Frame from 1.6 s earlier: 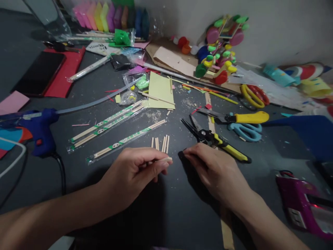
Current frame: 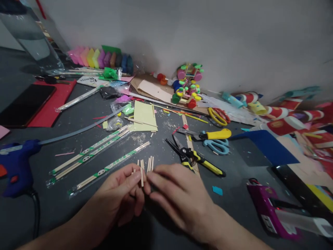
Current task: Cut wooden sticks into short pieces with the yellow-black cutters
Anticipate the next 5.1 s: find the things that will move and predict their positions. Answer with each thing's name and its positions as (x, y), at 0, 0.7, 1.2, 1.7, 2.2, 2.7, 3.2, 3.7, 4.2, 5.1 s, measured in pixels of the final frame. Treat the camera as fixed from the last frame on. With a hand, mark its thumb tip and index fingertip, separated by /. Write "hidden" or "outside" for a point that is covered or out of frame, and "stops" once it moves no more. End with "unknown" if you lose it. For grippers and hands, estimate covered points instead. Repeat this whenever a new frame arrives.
yellow utility knife: (214, 135) (217, 133) (171, 182) (167, 186) (171, 178) (168, 187) (172, 179) (168, 184) (178, 164) (178, 172)
bunch of short wooden sticks: (141, 177) (140, 180) (131, 177) (131, 179) (135, 181) (130, 180) (135, 183) (131, 179) (135, 179) (144, 179)
left hand: (145, 168)/(142, 183) (148, 178)/(146, 186) (144, 173)/(146, 180) (145, 173)/(146, 182) (145, 175)/(146, 186) (143, 176)/(146, 184) (144, 175)/(146, 189) (144, 174)/(144, 187) (143, 172)/(144, 190) (143, 176)/(143, 183)
right hand: (160, 183)/(151, 171) (217, 136)/(211, 132) (169, 187)/(163, 174) (167, 195)/(161, 178) (170, 188)/(164, 175) (166, 195)/(161, 180) (171, 187)/(164, 174) (170, 192)/(163, 180) (176, 170)/(174, 164) (176, 182)/(172, 166)

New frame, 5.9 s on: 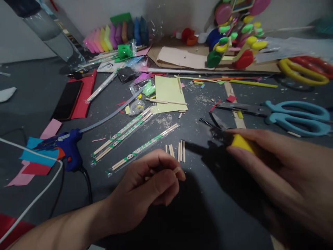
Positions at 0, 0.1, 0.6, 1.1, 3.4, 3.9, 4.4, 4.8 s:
yellow utility knife: (239, 142) (255, 124) (286, 129) (278, 135) stops
yellow-black cutters: (219, 128) (219, 128) (219, 128) (248, 144) (223, 180) stops
bunch of short wooden sticks: (175, 172) (176, 171) (169, 172) (158, 171) (156, 169) (152, 167) stops
left hand: (179, 170)/(180, 180) (181, 170)/(181, 183) (184, 169)/(176, 188) (181, 161)/(173, 179) (176, 165)/(168, 173) (174, 164)/(166, 169) (171, 168)/(174, 170) (168, 165)/(172, 167)
right hand: (233, 147)/(231, 137) (244, 130)/(253, 122) (274, 124)/(280, 128) (249, 158)/(254, 149) (232, 192)/(214, 160) (230, 194)/(216, 162) (234, 193)/(214, 159) (235, 194)/(214, 161)

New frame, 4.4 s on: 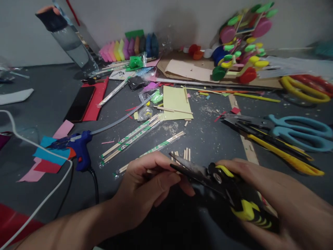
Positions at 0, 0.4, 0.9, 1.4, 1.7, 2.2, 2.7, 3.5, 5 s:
bunch of short wooden sticks: (163, 172) (163, 171) (162, 169) (163, 170) (164, 172) (163, 171) (165, 168) (163, 163) (166, 171)
left hand: (182, 174)/(185, 176) (178, 171)/(184, 173) (176, 170)/(182, 171) (178, 171)/(186, 177) (180, 170)/(188, 177) (178, 169)/(183, 176) (174, 165)/(187, 172) (174, 156)/(168, 166) (176, 174)/(178, 191)
right hand: (239, 204)/(220, 169) (240, 205)/(220, 170) (240, 202)/(219, 171) (237, 206)/(217, 174) (239, 199)/(221, 171) (240, 203)/(220, 175) (238, 193)/(222, 169) (229, 194)/(216, 165) (236, 200)/(218, 170)

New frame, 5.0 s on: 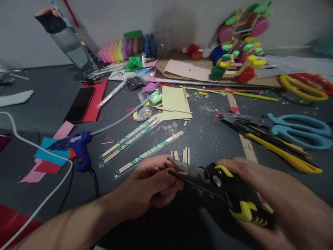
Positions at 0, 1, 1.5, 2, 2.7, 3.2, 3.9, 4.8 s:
yellow-black cutters: (231, 189) (231, 188) (231, 188) (231, 187) (230, 186) (226, 187) stops
bunch of short wooden sticks: (164, 170) (164, 169) (165, 168) (162, 169) (164, 169) (161, 168) (159, 167) (157, 167)
left hand: (175, 173)/(176, 190) (174, 170)/(173, 187) (174, 169)/(174, 187) (173, 168)/(176, 188) (171, 165)/(174, 189) (171, 165)/(175, 187) (170, 163)/(174, 183) (167, 161)/(174, 182)

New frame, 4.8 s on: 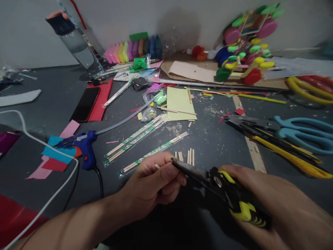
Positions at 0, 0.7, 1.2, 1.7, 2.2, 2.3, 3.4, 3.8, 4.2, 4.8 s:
yellow-black cutters: (231, 191) (232, 191) (236, 177) (238, 154) (247, 161) (247, 161) (243, 161) (236, 157) (245, 169) (233, 191)
bunch of short wooden sticks: (164, 167) (164, 166) (167, 165) (172, 171) (179, 183) (181, 182) (172, 168) (174, 172) (172, 169) (168, 171)
left hand: (175, 161)/(181, 183) (174, 163)/(182, 177) (175, 158)/(184, 176) (176, 155)/(182, 173) (185, 166)/(190, 181) (191, 171)/(190, 185) (182, 163)/(186, 174) (194, 176)/(186, 172) (186, 168)/(183, 174) (186, 171)/(179, 178)
right hand: (234, 198)/(220, 181) (236, 201)/(220, 180) (232, 184)/(223, 168) (231, 169)/(248, 156) (192, 193)/(187, 192) (191, 192)/(185, 196) (241, 182)/(247, 151) (243, 172)/(245, 148) (242, 179)/(230, 152) (233, 204)/(217, 169)

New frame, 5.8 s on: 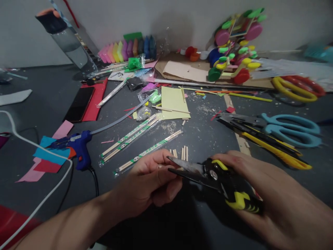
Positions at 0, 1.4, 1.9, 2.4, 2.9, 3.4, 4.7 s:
yellow-black cutters: (226, 182) (225, 182) (224, 170) (226, 156) (221, 181) (223, 181) (230, 154)
bunch of short wooden sticks: (165, 169) (166, 166) (171, 164) (167, 165) (170, 164) (166, 169) (168, 166)
left hand: (177, 164)/(176, 176) (176, 163)/(174, 175) (173, 156)/(174, 168) (173, 152)/(171, 164) (172, 156)/(166, 166) (185, 172)/(179, 172) (173, 158)/(175, 165)
right hand: (224, 193)/(210, 165) (228, 192)/(211, 165) (220, 181)/(211, 158) (226, 164)/(229, 154) (218, 189)/(207, 160) (218, 189)/(207, 160) (224, 162)/(229, 149)

